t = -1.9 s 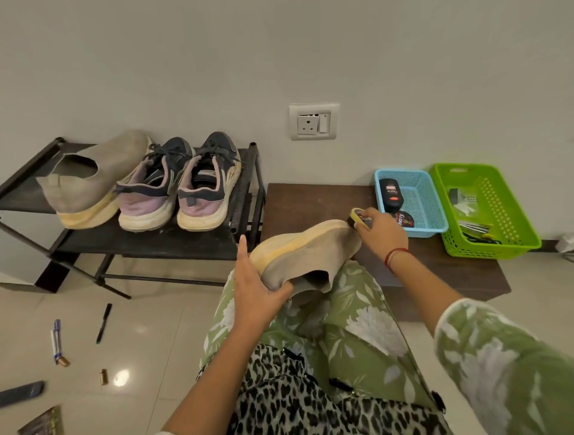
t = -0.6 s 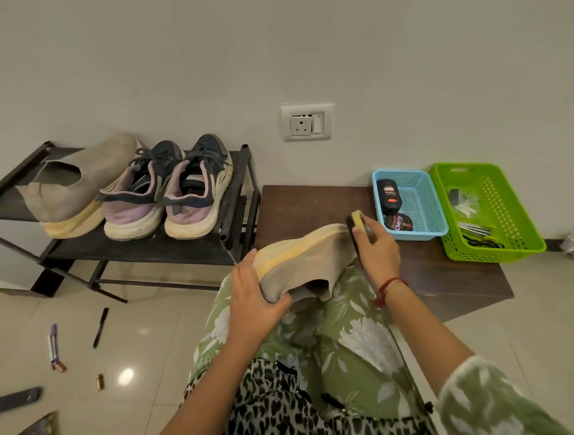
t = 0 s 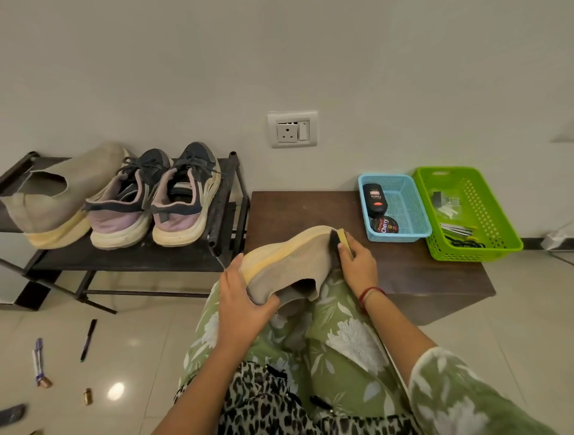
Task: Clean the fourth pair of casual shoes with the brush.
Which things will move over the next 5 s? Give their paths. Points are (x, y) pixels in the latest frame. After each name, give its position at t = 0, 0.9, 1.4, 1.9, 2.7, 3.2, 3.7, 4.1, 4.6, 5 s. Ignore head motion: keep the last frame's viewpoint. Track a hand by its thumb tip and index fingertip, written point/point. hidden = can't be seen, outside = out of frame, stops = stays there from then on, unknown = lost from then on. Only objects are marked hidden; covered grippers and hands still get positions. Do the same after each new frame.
grey slip-on shoe: (290, 263) (330, 230) (333, 225) (335, 219) (316, 218) (301, 225) (268, 248) (141, 178) outside outside
yellow shoe brush: (341, 244) (353, 237) (361, 221) (369, 199) (347, 226) (353, 233) (329, 221) (250, 217) (141, 224) (151, 218)
left hand: (277, 297)/(243, 253) (351, 252)/(336, 170) (329, 251)/(322, 160) (352, 238)/(318, 178) (327, 236)/(289, 180) (306, 239)/(269, 184) (238, 217)/(207, 218) (78, 217)/(112, 224) outside outside
right hand: (341, 244)/(343, 232) (358, 221)/(355, 218) (368, 205)/(364, 199) (362, 202)/(369, 178) (345, 213)/(347, 203) (356, 218)/(356, 214) (339, 208)/(325, 205) (256, 200)/(236, 191) (143, 210)/(129, 214) (151, 204)/(140, 207)

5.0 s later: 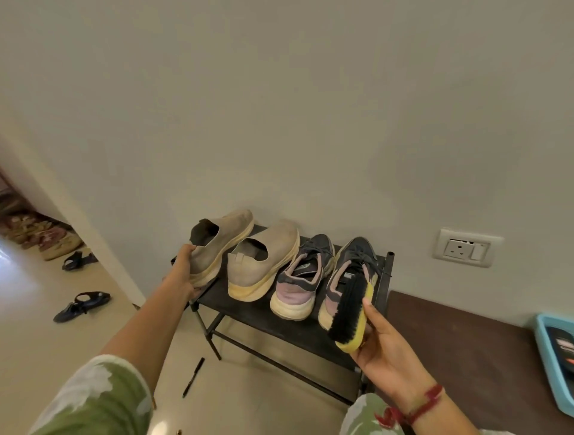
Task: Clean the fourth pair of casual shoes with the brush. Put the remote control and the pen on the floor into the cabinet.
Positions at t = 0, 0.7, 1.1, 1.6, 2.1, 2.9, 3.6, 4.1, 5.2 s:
yellow shoe brush: (352, 312) (370, 316) (475, 368) outside outside outside outside outside hidden
left hand: (197, 244)/(190, 262) (189, 258)/(161, 274) (298, 296)/(289, 279) (476, 366)/(483, 361) (449, 373)/(458, 367) (468, 355)/(471, 346) (365, 418)/(367, 403) (341, 383)/(341, 368) outside
right hand: (360, 302)/(342, 298) (378, 305)/(363, 302) (476, 353)/(469, 357) outside outside (571, 374)/outside outside/(468, 418) (384, 347)/(383, 326) (80, 388)/(65, 363)

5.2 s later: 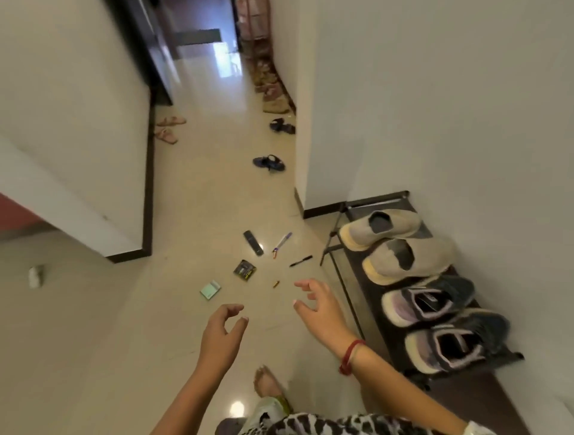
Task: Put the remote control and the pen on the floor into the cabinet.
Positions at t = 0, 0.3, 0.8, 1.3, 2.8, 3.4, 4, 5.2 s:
small green box: (210, 290) (210, 290) (210, 290) (210, 290) (214, 285) (224, 273) (238, 262) hidden
black and yellow memo pad: (245, 269) (245, 269) (245, 269) (245, 269) (243, 270) (246, 268) (242, 272) (232, 275)
left hand: (243, 317)/(245, 308) (188, 283)/(188, 274) (170, 244)/(170, 238) (189, 244)/(190, 240) (214, 285)/(213, 283) (224, 274)/(224, 273) (242, 269)/(241, 268) (220, 315)/(220, 315)
right hand: (293, 300)/(292, 282) (242, 264)/(241, 250) (219, 223)/(219, 215) (233, 231)/(236, 226) (242, 272)/(249, 259) (245, 266)/(246, 265) (268, 275)/(280, 276) (245, 246)/(252, 245)

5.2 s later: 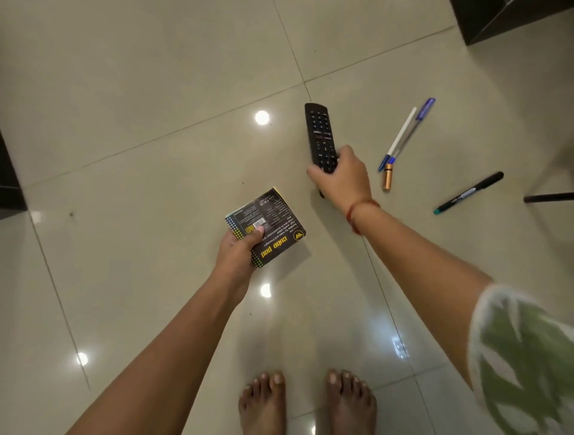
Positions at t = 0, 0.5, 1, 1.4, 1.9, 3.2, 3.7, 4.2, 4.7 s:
black remote control: (322, 145) (298, 227) (335, 234) (337, 238) (309, 229) hidden hidden hidden hidden
black and yellow memo pad: (266, 227) (308, 209) (346, 211) (348, 217) (321, 208) hidden hidden hidden hidden
black pen with teal tip: (469, 193) (469, 193) (469, 193) (458, 175) (426, 158) hidden hidden hidden hidden
left hand: (264, 352)/(261, 340) (261, 361)/(263, 346) (351, 193)/(342, 189) (351, 216)/(344, 205) (322, 206)/(318, 196) unknown
right hand: (307, 166)/(326, 159) (305, 264)/(323, 209) (462, 182)/(481, 194) (454, 170)/(448, 173) (417, 162)/(415, 166) unknown

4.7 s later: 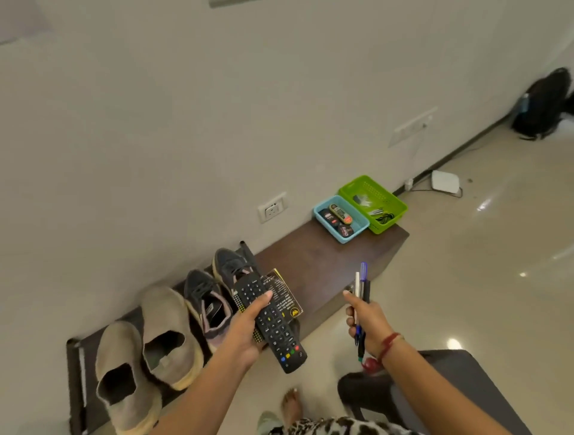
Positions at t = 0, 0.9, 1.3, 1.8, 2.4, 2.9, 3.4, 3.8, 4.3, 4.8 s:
black remote control: (270, 323) (311, 240) (334, 223) (336, 249) (328, 298) (335, 294) (340, 303) (338, 313) (337, 311) (345, 309)
black and yellow memo pad: (280, 299) (320, 224) (337, 208) (338, 236) (330, 284) (336, 280) (342, 290) (341, 300) (339, 298) (346, 295)
black pen with teal tip: (364, 318) (393, 250) (399, 235) (387, 269) (366, 291) (367, 306) (402, 373) (393, 373) (385, 313) (369, 278)
white and blue pen pair: (360, 294) (393, 237) (391, 227) (381, 260) (361, 284) (362, 296) (405, 363) (383, 365) (383, 305) (369, 271)
brown cabinet door: (323, 314) (323, 314) (323, 314) (323, 314) (323, 314) (337, 311) (348, 345) (354, 355) (347, 329) (347, 329)
left hand: (276, 299)/(274, 298) (316, 220)/(314, 225) (334, 207)/(333, 211) (337, 233)/(334, 237) (328, 283)/(325, 282) (333, 281)/(331, 281) (340, 290)/(337, 289) (339, 299)/(335, 300) (338, 297)/(332, 299) (344, 292)/(338, 297)
right hand: (343, 294)/(348, 302) (374, 230)/(382, 239) (381, 230)/(389, 235) (374, 266)/(376, 269) (355, 293)/(358, 287) (358, 306)/(357, 303) (390, 369)/(396, 371) (385, 374)/(386, 374) (372, 308)/(374, 314) (358, 279)/(374, 270)

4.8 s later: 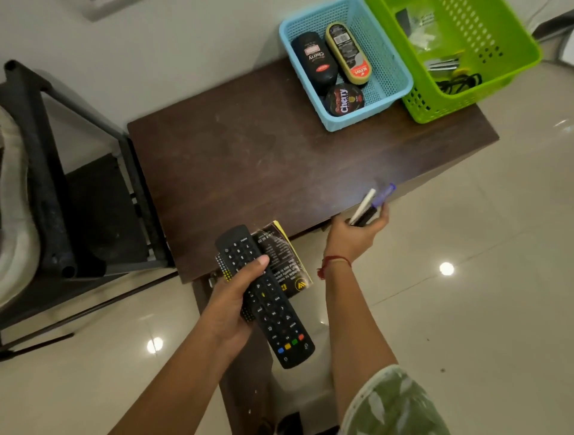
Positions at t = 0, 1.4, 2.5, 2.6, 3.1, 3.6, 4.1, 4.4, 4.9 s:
black remote control: (265, 297) (418, 296) (399, 273) (389, 271) (399, 289) (338, 292) (308, 274) (308, 273) (319, 270)
black and yellow memo pad: (282, 262) (437, 271) (408, 241) (396, 240) (392, 257) (332, 269) (302, 259) (303, 258) (310, 253)
black pen with teal tip: (365, 218) outside (485, 240) (461, 238) (462, 238) (405, 255) (355, 240) (347, 249) (351, 253)
white and blue pen pair: (370, 203) outside (462, 212) (434, 214) (438, 226) (388, 240) (342, 232) (331, 244) (335, 250)
brown cabinet door: (413, 184) (495, 222) (504, 211) stops
left hand: (271, 261)/(270, 255) (438, 270)/(416, 266) (410, 242)/(389, 250) (397, 241)/(380, 248) (393, 263)/(381, 261) (331, 274)/(318, 270) (299, 264)/(292, 258) (299, 262)/(295, 260) (303, 256)/(302, 251)
right hand: (340, 215)/(381, 203) (565, 289)/(567, 284) (461, 242)/(456, 225) (444, 243)/(438, 228) (443, 257)/(441, 248) (375, 265)/(380, 262) (332, 250)/(336, 246) (326, 265)/(330, 254) (334, 275)/(333, 260)

